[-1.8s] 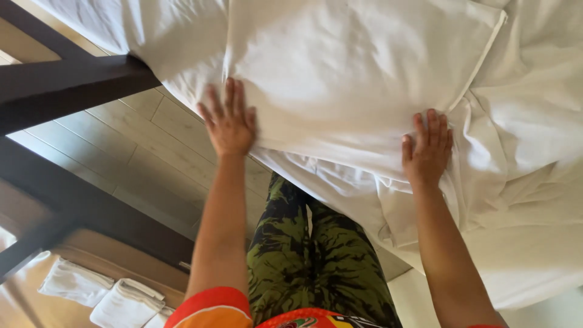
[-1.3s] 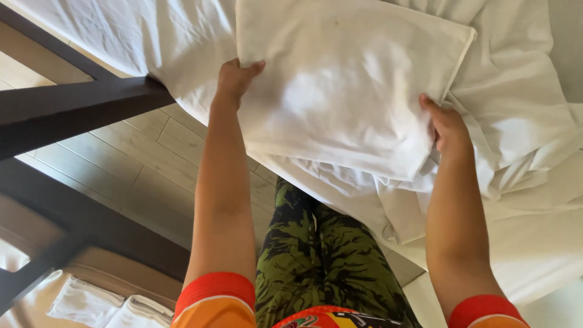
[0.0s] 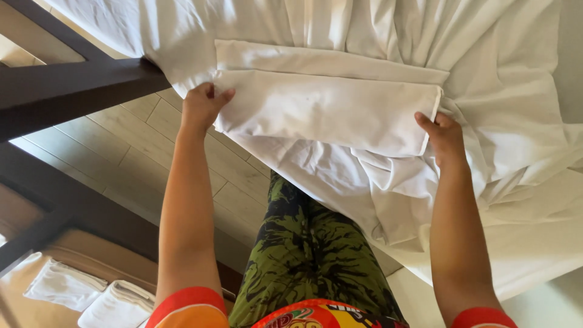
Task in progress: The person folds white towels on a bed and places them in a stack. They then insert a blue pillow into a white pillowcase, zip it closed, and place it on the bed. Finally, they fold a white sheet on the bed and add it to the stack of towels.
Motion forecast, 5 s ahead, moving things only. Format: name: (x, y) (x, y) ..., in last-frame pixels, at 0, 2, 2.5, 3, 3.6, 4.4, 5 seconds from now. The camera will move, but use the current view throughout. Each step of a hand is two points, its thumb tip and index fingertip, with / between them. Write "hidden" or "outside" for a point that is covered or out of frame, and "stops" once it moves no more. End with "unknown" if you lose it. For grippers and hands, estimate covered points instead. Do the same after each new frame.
white folded towel: (328, 102) (337, 97) (337, 97) (337, 97) (336, 92) (371, 99) (371, 98)
left hand: (233, 95)/(218, 100) (264, 73)/(251, 47) (308, 86)/(295, 61) (267, 102)/(258, 78) (244, 101)/(232, 86) (420, 116)/(398, 78) (330, 134)/(316, 104)
right hand: (413, 114)/(421, 124) (281, 116)/(281, 92) (392, 110)/(408, 87) (393, 114)/(407, 88) (304, 111)/(307, 80) (329, 164)/(335, 149) (328, 154)/(339, 147)

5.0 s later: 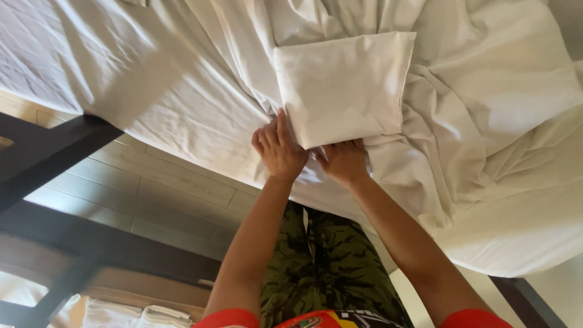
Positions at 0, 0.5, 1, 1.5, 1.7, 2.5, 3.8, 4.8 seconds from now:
white folded towel: (343, 88) (341, 95) (345, 88) (345, 88) (345, 96) (233, 131) (271, 134) (150, 283)
left hand: (305, 136)/(282, 109) (291, 128)/(292, 104) (341, 138)/(317, 99) (301, 69)/(284, 43) (306, 94)/(282, 86) (277, 149)/(260, 127) (237, 157)/(234, 144) (172, 298)/(171, 299)
right hand: (312, 153)/(322, 144) (318, 135)/(318, 117) (343, 90)/(352, 58) (351, 80)/(363, 49) (351, 98)/(367, 67) (290, 124)/(279, 121) (280, 107)/(268, 108) (124, 267)/(132, 256)

